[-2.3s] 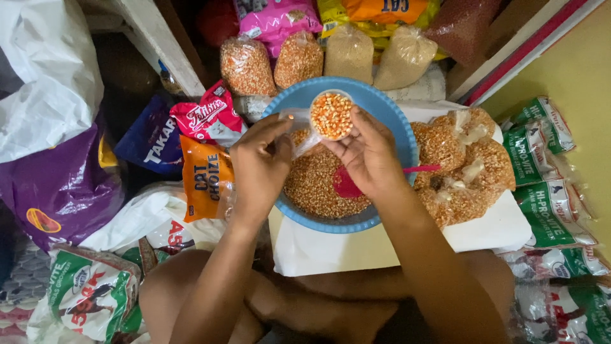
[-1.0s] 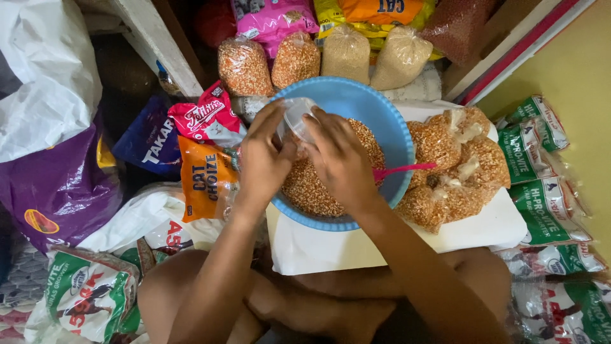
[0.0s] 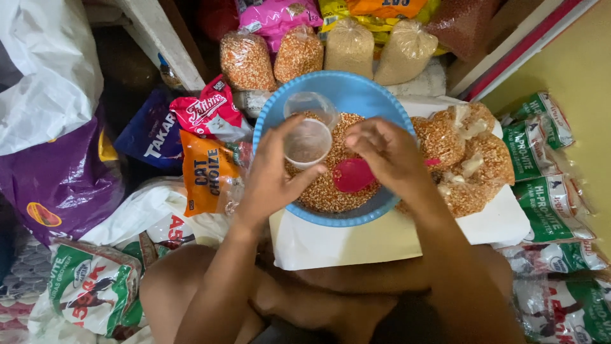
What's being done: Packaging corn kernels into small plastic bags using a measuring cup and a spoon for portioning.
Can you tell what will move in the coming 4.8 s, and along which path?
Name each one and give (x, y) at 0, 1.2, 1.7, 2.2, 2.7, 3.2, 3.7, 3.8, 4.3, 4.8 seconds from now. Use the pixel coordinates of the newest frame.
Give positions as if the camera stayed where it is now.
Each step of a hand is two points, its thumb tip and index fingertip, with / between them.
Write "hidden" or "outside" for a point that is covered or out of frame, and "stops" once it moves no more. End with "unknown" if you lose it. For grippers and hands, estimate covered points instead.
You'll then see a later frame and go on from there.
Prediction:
small clear plastic measuring cup: (307, 143) (322, 168) (317, 170) (316, 176) (319, 172) (316, 173) (318, 169) (317, 170) (317, 175) (319, 181)
pink plastic spoon: (365, 173) (355, 150) (354, 150) (363, 144) (362, 141) (362, 154) (354, 138) (357, 149) (363, 151) (358, 177)
left hand: (321, 170)/(300, 121) (327, 189)/(316, 136) (321, 187)/(319, 130) (321, 193)/(314, 136) (322, 191)/(312, 130) (320, 194)/(318, 135) (324, 190)/(309, 129) (324, 191)/(312, 136) (321, 194)/(314, 136) (325, 203)/(326, 137)
right hand: (353, 142)/(353, 136) (357, 156)/(371, 179) (373, 150)/(367, 150) (372, 141)/(383, 156) (381, 152)/(377, 134) (376, 159)/(378, 169) (369, 154)/(368, 132) (375, 158)/(371, 147) (372, 150)/(383, 159) (369, 183)/(371, 171)

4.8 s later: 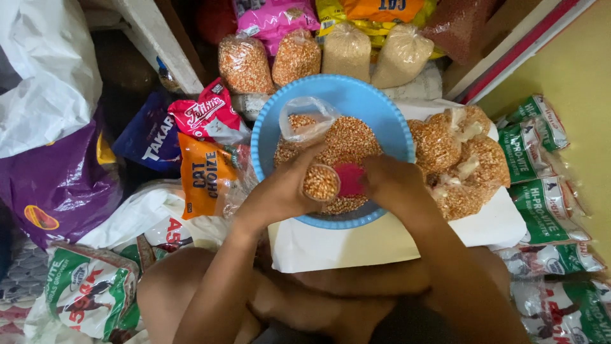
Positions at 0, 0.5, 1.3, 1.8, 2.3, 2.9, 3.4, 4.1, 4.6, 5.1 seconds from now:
small clear plastic measuring cup: (320, 183) (346, 138) (321, 109) (308, 102) (350, 105) (313, 181) (306, 182) (322, 172) stops
pink plastic spoon: (358, 179) (359, 174) (359, 174) (359, 174) (359, 174) (359, 167) (348, 154) (355, 149) (371, 154) (362, 148)
left hand: (326, 204)/(327, 138) (316, 149)/(300, 141) (305, 132)/(302, 104) (311, 133)/(302, 97) (319, 136)/(297, 111) (320, 204)/(316, 166) (311, 206)/(310, 165) (323, 194)/(320, 136) (319, 194)/(323, 142) (323, 192)/(325, 133)
right hand: (370, 185)/(372, 173) (356, 132)/(349, 128) (318, 115)/(333, 88) (317, 119)/(307, 91) (369, 97)/(370, 100) (380, 162)/(376, 175) (357, 155)/(360, 161) (377, 137)/(374, 148) (384, 144)/(386, 148) (381, 140)/(379, 152)

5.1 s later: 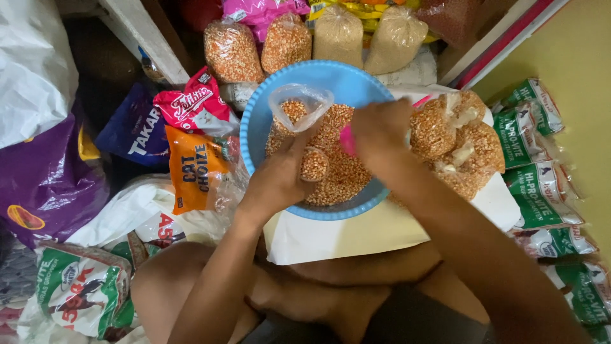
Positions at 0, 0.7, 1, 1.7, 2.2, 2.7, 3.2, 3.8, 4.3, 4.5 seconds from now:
small clear plastic measuring cup: (313, 164) (314, 166) (315, 168) (337, 149) (332, 100) (314, 105) (308, 109) (336, 174) (340, 164) (340, 164)
pink plastic spoon: (351, 138) (334, 143) (354, 154) stops
small clear plastic bag: (297, 110) (297, 110) (297, 110) (297, 110) (297, 109) (295, 123) (294, 123) (305, 115) (310, 108) (317, 105)
left hand: (313, 184)/(312, 123) (312, 188)/(311, 126) (320, 188)/(322, 122) (341, 178)/(328, 124) (290, 123)/(294, 106) (302, 132)/(297, 100) (295, 139)/(290, 101) (294, 134)/(287, 99) (294, 130)/(295, 100) (259, 120)/(259, 103)
right hand: (371, 130)/(369, 141) (352, 135)/(350, 152) (378, 152)/(373, 151) (356, 155)/(352, 140) (350, 99)/(349, 88) (315, 108)/(332, 88) (304, 129)/(311, 101) (331, 163)/(344, 126) (324, 96)/(320, 85) (333, 98)/(330, 82)

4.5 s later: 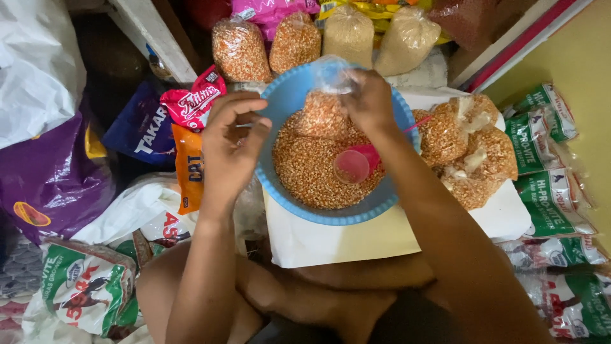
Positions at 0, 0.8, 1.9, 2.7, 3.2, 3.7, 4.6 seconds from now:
small clear plastic measuring cup: (351, 166) (351, 166) (319, 159) (323, 159) (323, 151) (313, 154) (313, 154)
pink plastic spoon: (371, 154) (371, 154) (383, 139) (342, 141) (394, 149) (368, 130) (355, 150)
left hand: (265, 119)/(266, 102) (218, 161)/(222, 167) (309, 157)/(305, 152) (310, 132)/(305, 148) (299, 128)/(305, 129) (300, 141)/(303, 142) (292, 143)/(301, 143)
right hand: (341, 97)/(338, 82) (363, 141)/(358, 126) (343, 175)/(349, 171) (364, 141)/(371, 156) (354, 160)/(355, 161) (391, 126)/(384, 118) (370, 150)/(366, 145)

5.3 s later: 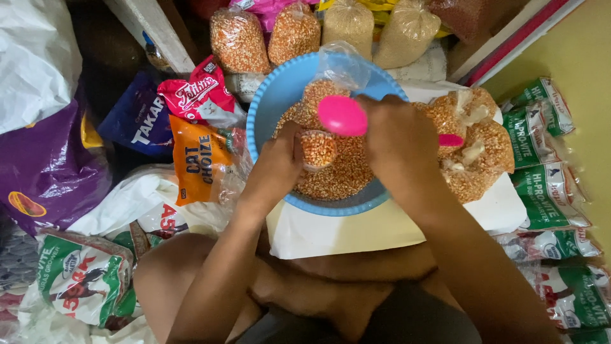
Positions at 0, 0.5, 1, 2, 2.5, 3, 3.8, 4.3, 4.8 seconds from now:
small clear plastic measuring cup: (318, 151) (323, 155) (323, 148) (342, 147) hidden hidden hidden hidden hidden
pink plastic spoon: (355, 118) (424, 142) stops
small clear plastic bag: hidden hidden hidden (253, 195) (350, 105) (347, 145) (328, 145) (336, 136) (327, 128)
left hand: (295, 138)/(303, 133) (302, 139)/(308, 136) (227, 157)/(224, 160) (243, 168)/(255, 158) (313, 178)/(317, 120) (320, 144)/(321, 139) (290, 141)/(287, 110) (313, 154)/(295, 142) (327, 167)/(306, 181)
right hand: (372, 118)/(358, 101) (322, 189)/(317, 111) (330, 168)/(322, 120) (285, 232)/(288, 146) (356, 139)/(368, 141) (353, 156)/(378, 118) (369, 132)/(378, 120) (338, 186)/(369, 183) (331, 162)/(338, 144)

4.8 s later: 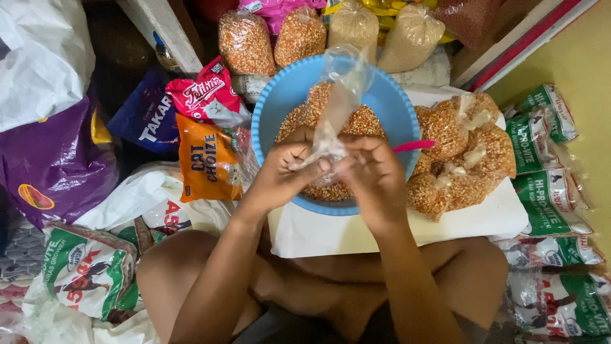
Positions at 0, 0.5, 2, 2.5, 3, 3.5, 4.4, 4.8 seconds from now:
small clear plastic measuring cup: hidden hidden (328, 150) (360, 129) (338, 140) (326, 143) (335, 112) (303, 128)
pink plastic spoon: (398, 148) (398, 148) (398, 148) (398, 148) (398, 148) (398, 148) (398, 148) (361, 165)
small clear plastic bag: (332, 129) (337, 145) (292, 140) (307, 139) (308, 148) (309, 154) (300, 106) (300, 106)
left hand: (332, 167)/(310, 181) (311, 167)/(308, 152) (260, 142)/(289, 129) (296, 150)/(306, 122) (312, 156)/(318, 124) (313, 158)/(317, 122) (341, 176)/(315, 96) (316, 160)/(295, 104)
right hand: (336, 163)/(343, 146) (346, 167)/(361, 153) (317, 172)/(336, 130) (342, 152)/(359, 101) (339, 162)/(359, 122) (326, 160)/(323, 117) (338, 143)/(366, 111) (353, 161)/(377, 148)

